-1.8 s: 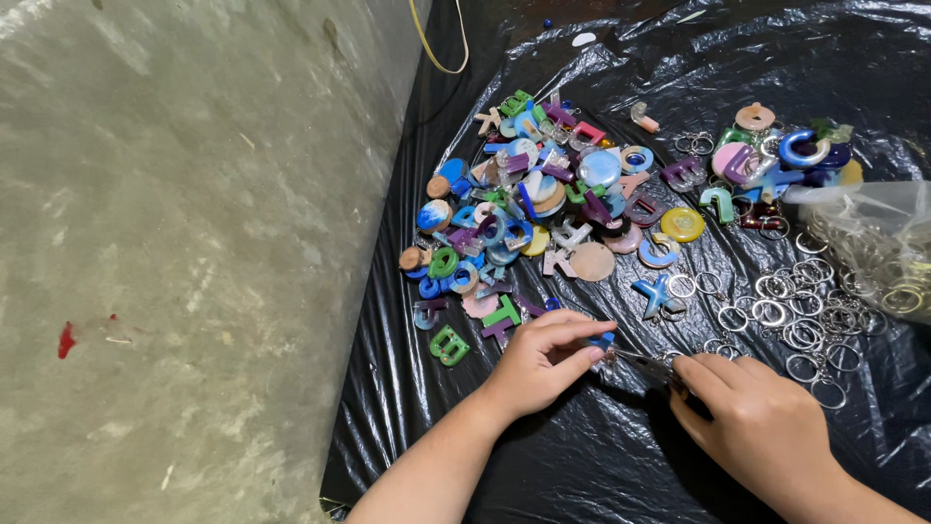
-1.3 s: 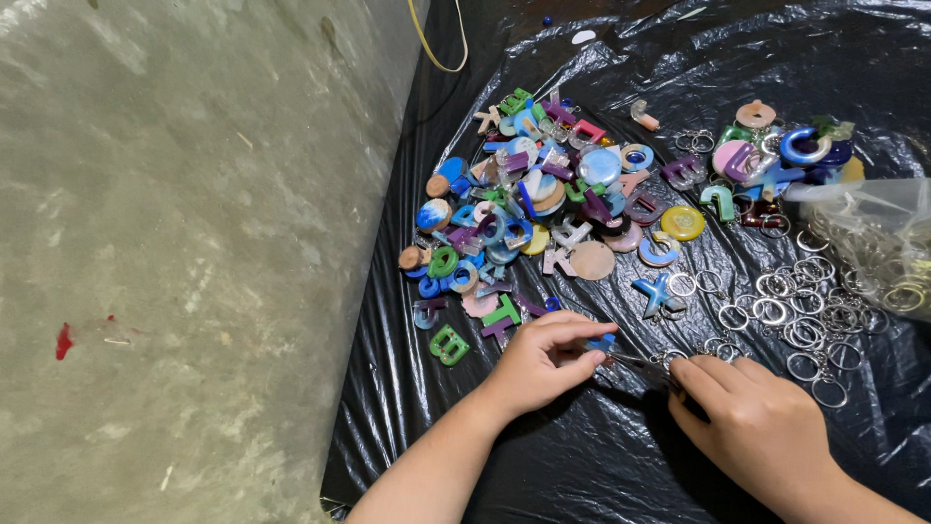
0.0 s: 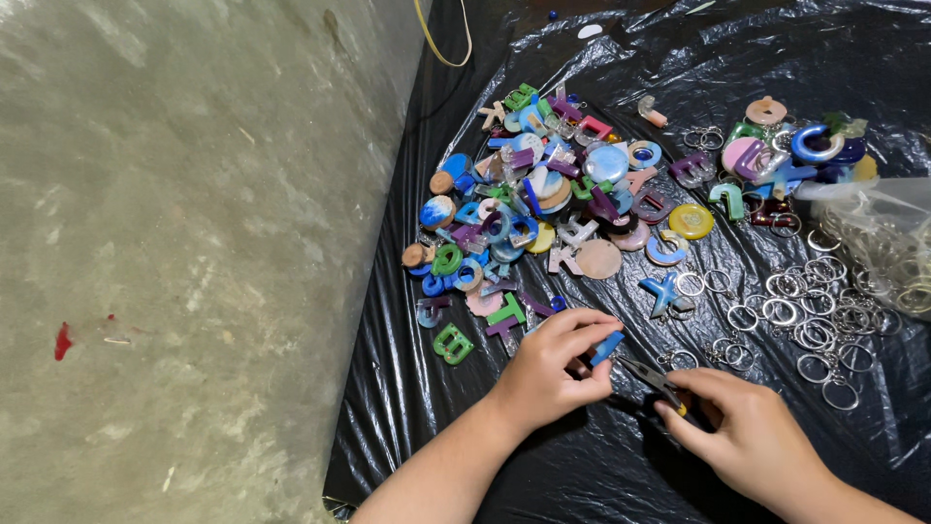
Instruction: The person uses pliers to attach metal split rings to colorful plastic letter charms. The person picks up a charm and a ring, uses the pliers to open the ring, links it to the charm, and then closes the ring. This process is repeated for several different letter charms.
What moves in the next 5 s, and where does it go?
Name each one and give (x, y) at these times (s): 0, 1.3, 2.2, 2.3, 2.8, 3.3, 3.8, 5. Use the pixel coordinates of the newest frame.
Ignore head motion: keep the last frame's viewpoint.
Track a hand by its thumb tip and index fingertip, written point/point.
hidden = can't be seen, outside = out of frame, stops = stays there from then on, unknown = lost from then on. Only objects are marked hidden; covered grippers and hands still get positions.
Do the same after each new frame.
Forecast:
needle-nose pliers with black and yellow handles: (662, 386) (667, 380) (660, 392) (660, 394) (661, 406) (660, 413) (657, 419) (667, 405)
left hand: (604, 365)/(623, 330) (614, 356)/(621, 353) (617, 369)/(615, 375) (616, 371)/(613, 377) (617, 386)/(606, 392) (619, 393)/(605, 403) (622, 400)/(604, 414) (617, 386)/(609, 386)
right hand: (663, 413)/(658, 389) (668, 409)/(666, 380) (656, 421)/(657, 399) (658, 422)/(656, 398) (657, 434)/(654, 416) (655, 438)/(651, 428) (654, 438)/(653, 428) (665, 423)/(672, 402)

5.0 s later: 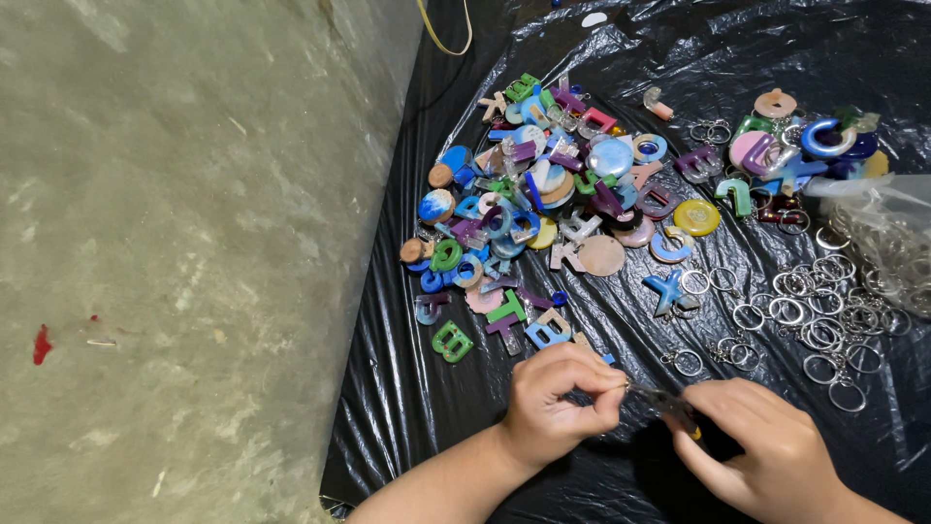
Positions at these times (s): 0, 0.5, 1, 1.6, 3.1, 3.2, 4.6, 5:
needle-nose pliers with black and yellow handles: (673, 406) (673, 402) (704, 357) (699, 364) (680, 370) (687, 364) (678, 380) (672, 377)
blue letter charm: (608, 358) (608, 358) (594, 369) (586, 335) (590, 337) (577, 328) (581, 371) (579, 362)
left hand: (624, 388)/(616, 388) (627, 386)/(620, 386) (619, 383)/(598, 360) (596, 357)/(602, 310) (597, 338)/(609, 324) (590, 334)/(600, 324) (607, 359)/(610, 360) (627, 365)/(616, 348)
right hand: (671, 424)/(679, 404) (671, 422)/(679, 400) (703, 386)/(708, 357) (699, 389)/(697, 361) (693, 404)/(689, 370) (694, 397)/(695, 362) (685, 410)/(693, 392) (682, 410)/(688, 386)

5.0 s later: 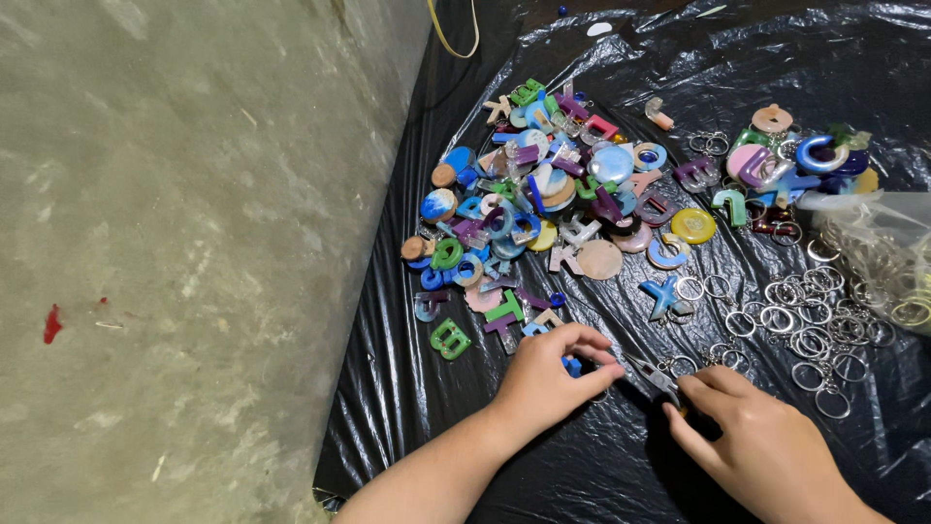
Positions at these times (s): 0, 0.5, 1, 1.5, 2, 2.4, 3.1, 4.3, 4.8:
needle-nose pliers with black and yellow handles: (662, 383) (657, 388) (657, 388) (669, 373) (676, 369) (666, 375) (653, 387) (654, 379) (629, 370)
blue letter charm: (572, 365) (568, 362) (569, 363) (576, 394) (564, 362) (550, 348) (543, 348) (544, 341) (542, 340)
metal split ring with chain: (598, 393) (598, 393) (598, 393) (599, 382) (601, 371) (593, 329) (587, 328) (586, 355) hidden
left hand: (618, 369)/(608, 353) (609, 360)/(611, 336) (609, 360)/(617, 330) (600, 406)/(601, 395) (595, 353)/(597, 363) (583, 332)/(583, 341) (570, 315)/(571, 323) (585, 343)/(565, 333) (563, 340)/(570, 329)
right hand: (670, 415)/(677, 392) (664, 419)/(670, 389) (661, 424)/(662, 396) (674, 410)/(674, 385) (680, 406)/(681, 375) (670, 410)/(669, 387) (654, 416)/(653, 397) (658, 410)/(656, 388) (633, 400)/(636, 370)

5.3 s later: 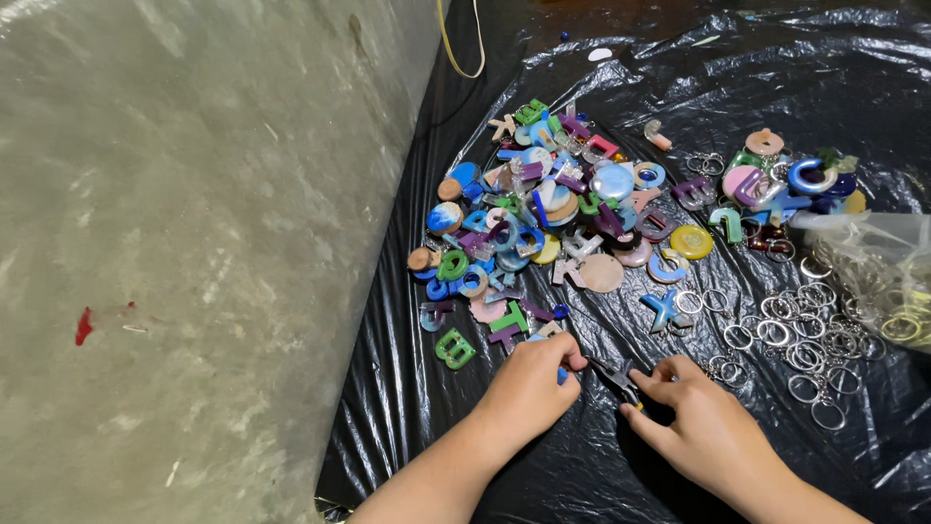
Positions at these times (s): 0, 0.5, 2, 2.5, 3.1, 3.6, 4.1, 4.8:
needle-nose pliers with black and yellow handles: (623, 383) (624, 383) (624, 380) (627, 378) (632, 379) (634, 377) (647, 392) (647, 401)
blue letter charm: (561, 376) (565, 377) (573, 386) hidden hidden (582, 391) (544, 352) (554, 373)
left hand: (565, 377)/(577, 371) (565, 378)/(577, 373) (565, 386)/(572, 376) (566, 386)/(574, 384) (574, 391)/(583, 387) (576, 387)/(585, 381) (585, 347)/(562, 327) (599, 369)/(579, 347)
right hand: (627, 412)/(629, 378) (628, 409)/(630, 377) (627, 407)/(634, 371) (629, 405)/(634, 371) (635, 409)/(642, 376) (641, 407)/(646, 386) (653, 426)/(642, 403) (656, 435)/(633, 424)

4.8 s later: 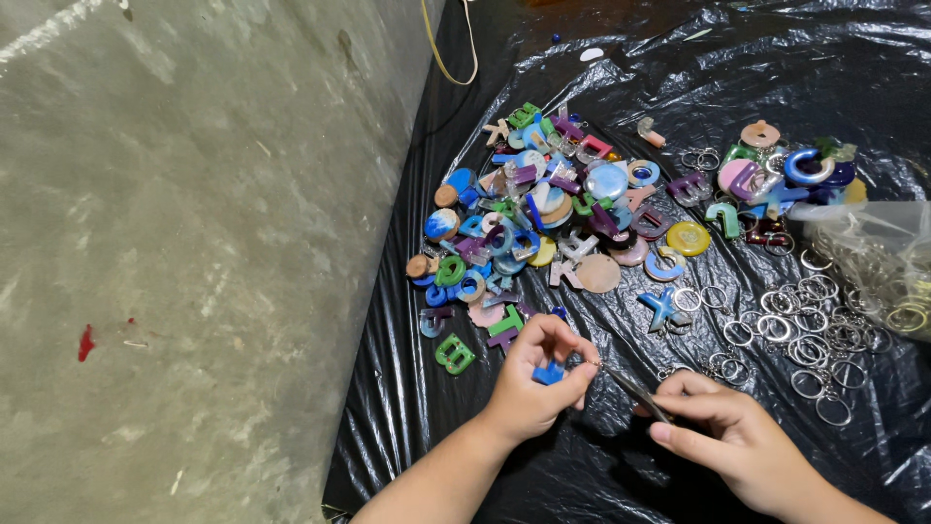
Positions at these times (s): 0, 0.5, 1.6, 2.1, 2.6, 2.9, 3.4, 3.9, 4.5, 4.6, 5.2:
needle-nose pliers with black and yellow handles: (644, 399) (646, 409) (649, 410) (648, 404) (647, 406) (646, 405) (647, 403) (630, 418) stops
blue letter charm: (548, 373) (547, 373) (546, 373) (550, 379) (553, 381) (555, 386) (554, 384) (572, 369) stops
metal split ring with chain: (577, 362) (585, 367) (585, 369) hidden hidden hidden hidden (585, 404) (577, 398) stops
left hand: (593, 368)/(572, 347) (594, 373)/(574, 346) (594, 377)/(574, 349) (599, 382)/(579, 357) (599, 382)/(576, 358) (600, 380)/(575, 357) (601, 374)/(575, 359) (551, 376)/(553, 338) (576, 372)/(567, 334) (576, 371)/(571, 334) (582, 368)/(578, 332)
right hand: (654, 433)/(631, 423) (656, 439)/(633, 444) (658, 440)/(663, 456) (658, 441)/(649, 416) (658, 439)/(652, 414) (654, 439)/(650, 412) (653, 437)/(651, 408) (639, 452)/(632, 421) (640, 446)/(638, 421) (640, 441)/(642, 417) (642, 434)/(646, 412)

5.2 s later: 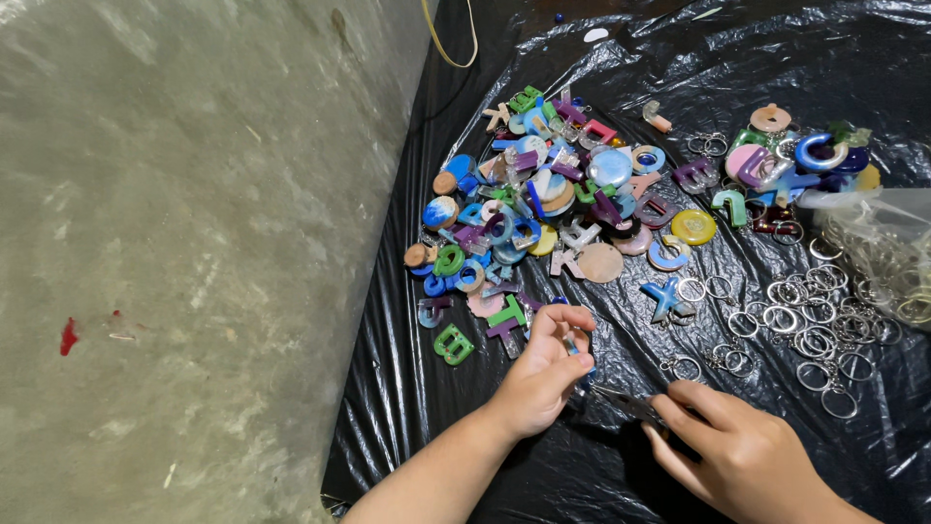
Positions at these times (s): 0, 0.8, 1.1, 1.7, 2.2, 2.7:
needle-nose pliers with black and yellow handles: (640, 409) (655, 401) (657, 389) stops
metal split ring with chain: (580, 394) (607, 379) (610, 371) hidden hidden (605, 368)
left hand: (588, 361)/(583, 324) (601, 381)/(609, 351) (615, 381)/(609, 359) (607, 357)/(603, 357) (613, 358)/(608, 361) (581, 350)/(584, 345)
right hand: (649, 428)/(653, 406) (663, 434)/(657, 409) (663, 424)/(654, 408) (659, 424)/(654, 404) (658, 423)/(655, 409) (666, 422)/(657, 405)

